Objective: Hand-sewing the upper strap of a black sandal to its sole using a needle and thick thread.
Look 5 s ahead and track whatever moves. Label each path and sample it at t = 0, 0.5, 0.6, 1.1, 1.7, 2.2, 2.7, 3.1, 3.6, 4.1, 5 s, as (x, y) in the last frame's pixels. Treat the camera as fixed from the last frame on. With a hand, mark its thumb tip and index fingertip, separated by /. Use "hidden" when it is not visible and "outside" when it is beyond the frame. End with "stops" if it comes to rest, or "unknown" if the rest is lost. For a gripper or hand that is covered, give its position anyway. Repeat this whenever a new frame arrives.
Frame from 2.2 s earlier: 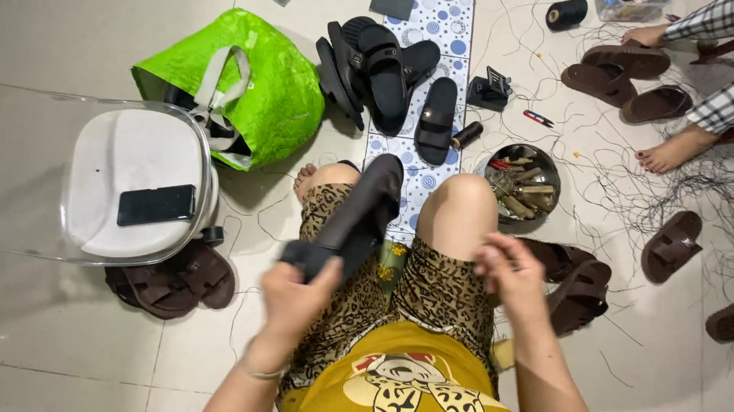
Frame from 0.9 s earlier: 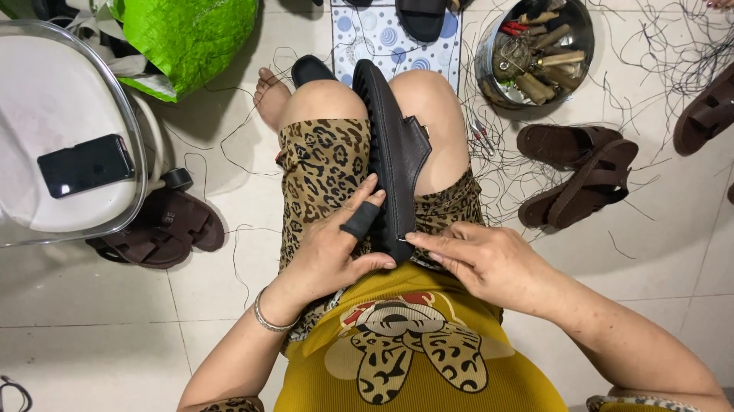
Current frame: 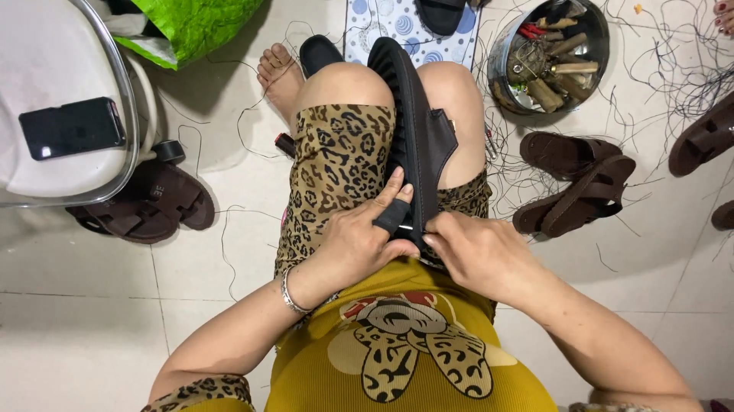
black sandal: (417, 143) (415, 159) stops
wooden-handled sewing awl: (422, 232) (459, 257) (453, 254) (453, 254) (453, 254) (453, 254) (453, 254) (432, 245) (409, 235) (417, 237) (492, 242)
thick black thread: hidden hidden hidden (282, 113) (380, 261) (316, 176) (354, 179) (422, 228) (349, 218) (384, 232) (435, 235)
left hand: (418, 250)/(413, 188) (220, 125)/(218, 115) (240, 118)/(236, 110) (278, 110)/(282, 117) (369, 292)/(339, 309) (3, 163)/(33, 174) (218, 158)/(204, 144) (388, 247)/(393, 239) (303, 237)/(310, 229) (385, 250)/(386, 243) (318, 230)/(310, 201)
right hand: (439, 236)/(432, 232) (494, 228)/(473, 220) (507, 203)/(478, 206) (512, 180)/(495, 196) (402, 289)/(385, 251) (591, 236)/(583, 232) (508, 237)/(499, 233) (474, 250)/(475, 256) (415, 236)/(416, 219) (429, 249)/(425, 232) (475, 236)/(464, 230)

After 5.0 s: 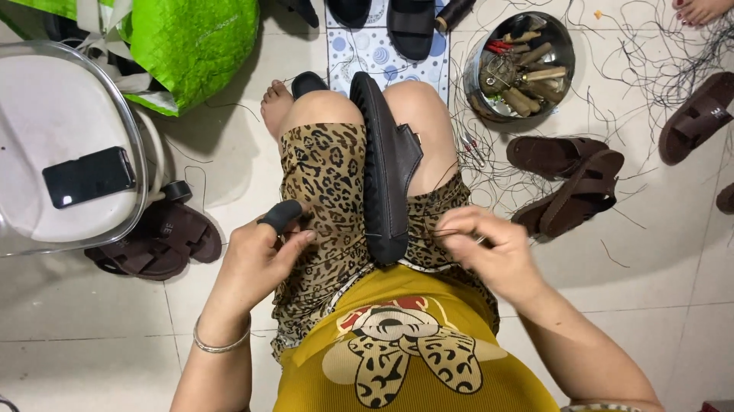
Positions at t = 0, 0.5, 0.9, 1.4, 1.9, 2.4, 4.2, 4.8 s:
wooden-handled sewing awl: (473, 238) (483, 234) (691, 222) (416, 240) (412, 240) (405, 240) (457, 242) (462, 246)
thick black thread: (422, 237) (427, 233) (503, 224) (269, 183) hidden hidden hidden hidden
left hand: (313, 240)/(305, 215) (294, 234)/(287, 213) (255, 215)/(253, 207) (387, 265)/(375, 196) (391, 262)/(375, 197) (391, 261)/(381, 197) (24, 252)/(128, 273) (277, 216)/(268, 188)
right hand: (456, 234)/(448, 230) (453, 231)/(447, 232) (725, 168)/(701, 172) (438, 252)/(409, 233) (444, 250)/(410, 234) (418, 240)/(407, 234) (438, 254)/(432, 240) (444, 261)/(440, 248)

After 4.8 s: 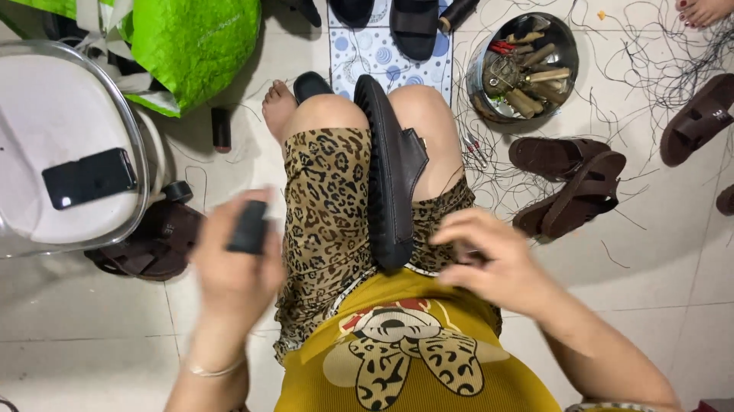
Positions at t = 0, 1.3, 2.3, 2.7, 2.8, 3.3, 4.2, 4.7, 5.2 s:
wooden-handled sewing awl: (468, 254) hidden (610, 239) (428, 278) (420, 270) (441, 218) (406, 252) stops
thick black thread: hidden (466, 219) (487, 241) (413, 271) (411, 271) (413, 247) hidden hidden (373, 248)
left hand: (282, 221)/(273, 193) (401, 278)/(371, 202) (381, 278)/(338, 274) (376, 269)/(371, 245) (373, 253)/(354, 258) (369, 295)/(348, 316) (383, 282)/(373, 203) (391, 274)/(375, 203) (363, 260)/(370, 259)
right hand: (450, 269)/(446, 256) (560, 207)/(567, 176) (581, 218)/(585, 200) (426, 290)/(419, 287) (423, 291)/(413, 290) (459, 206)/(455, 249) (439, 264)/(407, 247) (422, 254)/(405, 238) (410, 253)/(403, 230)

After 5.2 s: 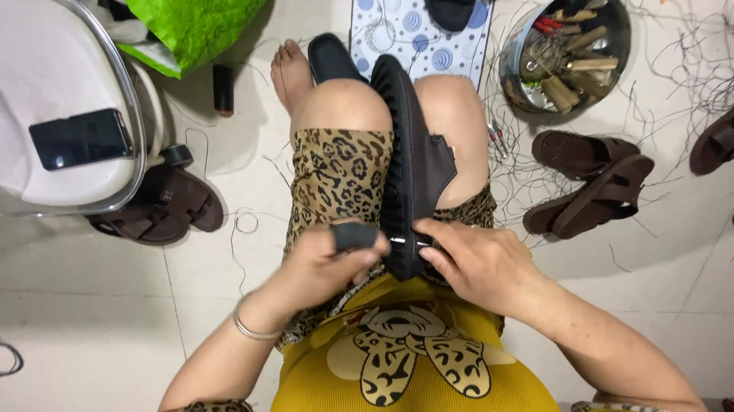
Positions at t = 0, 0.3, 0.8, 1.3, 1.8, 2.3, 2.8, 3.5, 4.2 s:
black sandal: (413, 165) (413, 165) (413, 165) (413, 165) (413, 165) (413, 165) (413, 165) (412, 168) (406, 148)
wooden-handled sewing awl: (420, 243) (499, 247) (457, 260) (480, 302) (553, 210) (489, 207) (461, 223) (422, 246) (402, 226)
thick black thread: (388, 243) (448, 245) (436, 252) (431, 265) (458, 232) (444, 239) (423, 253) hidden hidden
left hand: (377, 256)/(384, 255) (376, 242)/(381, 234) (373, 249)/(369, 208) (378, 250)/(377, 220) (330, 230)/(336, 220) (374, 276)/(362, 276) (389, 281)/(362, 298) (330, 223)/(310, 186) (397, 251)/(386, 182)
right hand: (427, 250)/(420, 223) (519, 258)/(489, 229) (458, 274)/(447, 273) (442, 305)/(439, 307) (540, 202)/(550, 190) (508, 204)/(520, 173) (462, 218)/(461, 252) (456, 243)/(434, 216) (417, 225)/(410, 212)

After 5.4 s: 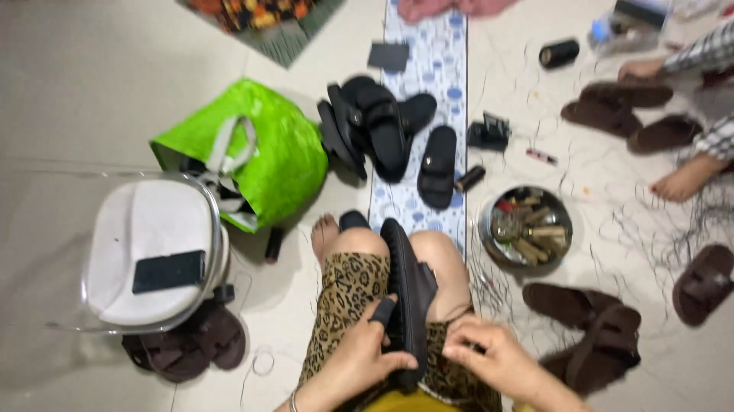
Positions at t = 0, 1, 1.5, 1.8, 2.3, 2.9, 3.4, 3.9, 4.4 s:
black sandal: (408, 300) (408, 304) (412, 315) (405, 316) (405, 316) (405, 316) (409, 317) (410, 305) (406, 304)
wooden-handled sewing awl: (475, 347) (485, 349) (604, 352) (671, 353) (436, 399) (424, 387) (415, 377) (403, 366) (419, 378)
thick black thread: (438, 349) (443, 352) (428, 368) (549, 339) (424, 384) (352, 338) (368, 352) (384, 366) (400, 380)
left hand: (415, 366)/(389, 296) (413, 391)/(384, 302) (394, 387)/(381, 345) (366, 404)/outside (361, 276)/(370, 269) (315, 304)/(308, 276) (390, 407)/(390, 319) (393, 404)/(389, 320) (386, 383)/(395, 382)
right hand: (449, 351)/(448, 348) (471, 343)/(475, 331) (451, 354)/(447, 351) (671, 299)/(665, 302) outside/(427, 411) (472, 366)/(457, 330) (443, 395)/(417, 371) (416, 369)/(416, 360) (435, 381)/(422, 358)

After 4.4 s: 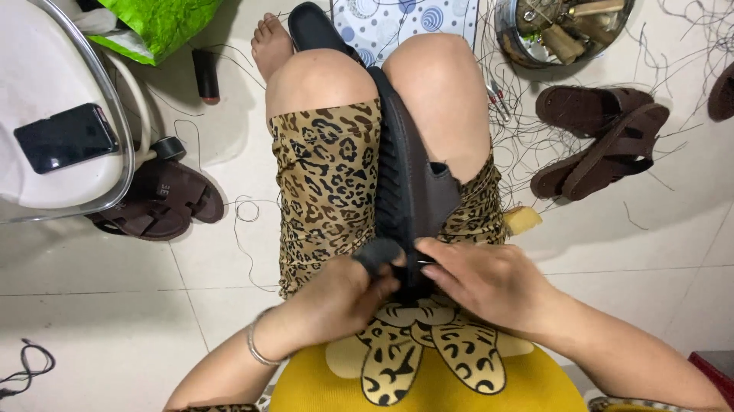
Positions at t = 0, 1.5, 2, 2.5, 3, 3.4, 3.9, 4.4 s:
wooden-handled sewing awl: (424, 262) (472, 249) (710, 214) (625, 226) (520, 242) (417, 258) (401, 250) (415, 256)
thick black thread: (401, 265) (446, 242) (555, 221) (445, 295) (329, 222) (349, 233) (374, 247) (397, 259)
left hand: (384, 271)/(395, 267) (369, 260)/(369, 231) (261, 210)/(269, 204) (149, 116)/(203, 133) (245, 172)/(228, 149) (388, 287)/(380, 190) (390, 281)/(379, 193) (378, 269)/(389, 258)
right hand: (445, 266)/(428, 239) (467, 271)/(454, 259) outside (450, 295)/(445, 297) (497, 231)/(490, 187) (453, 273)/(422, 252) (417, 255)/(414, 238) (436, 261)/(421, 233)

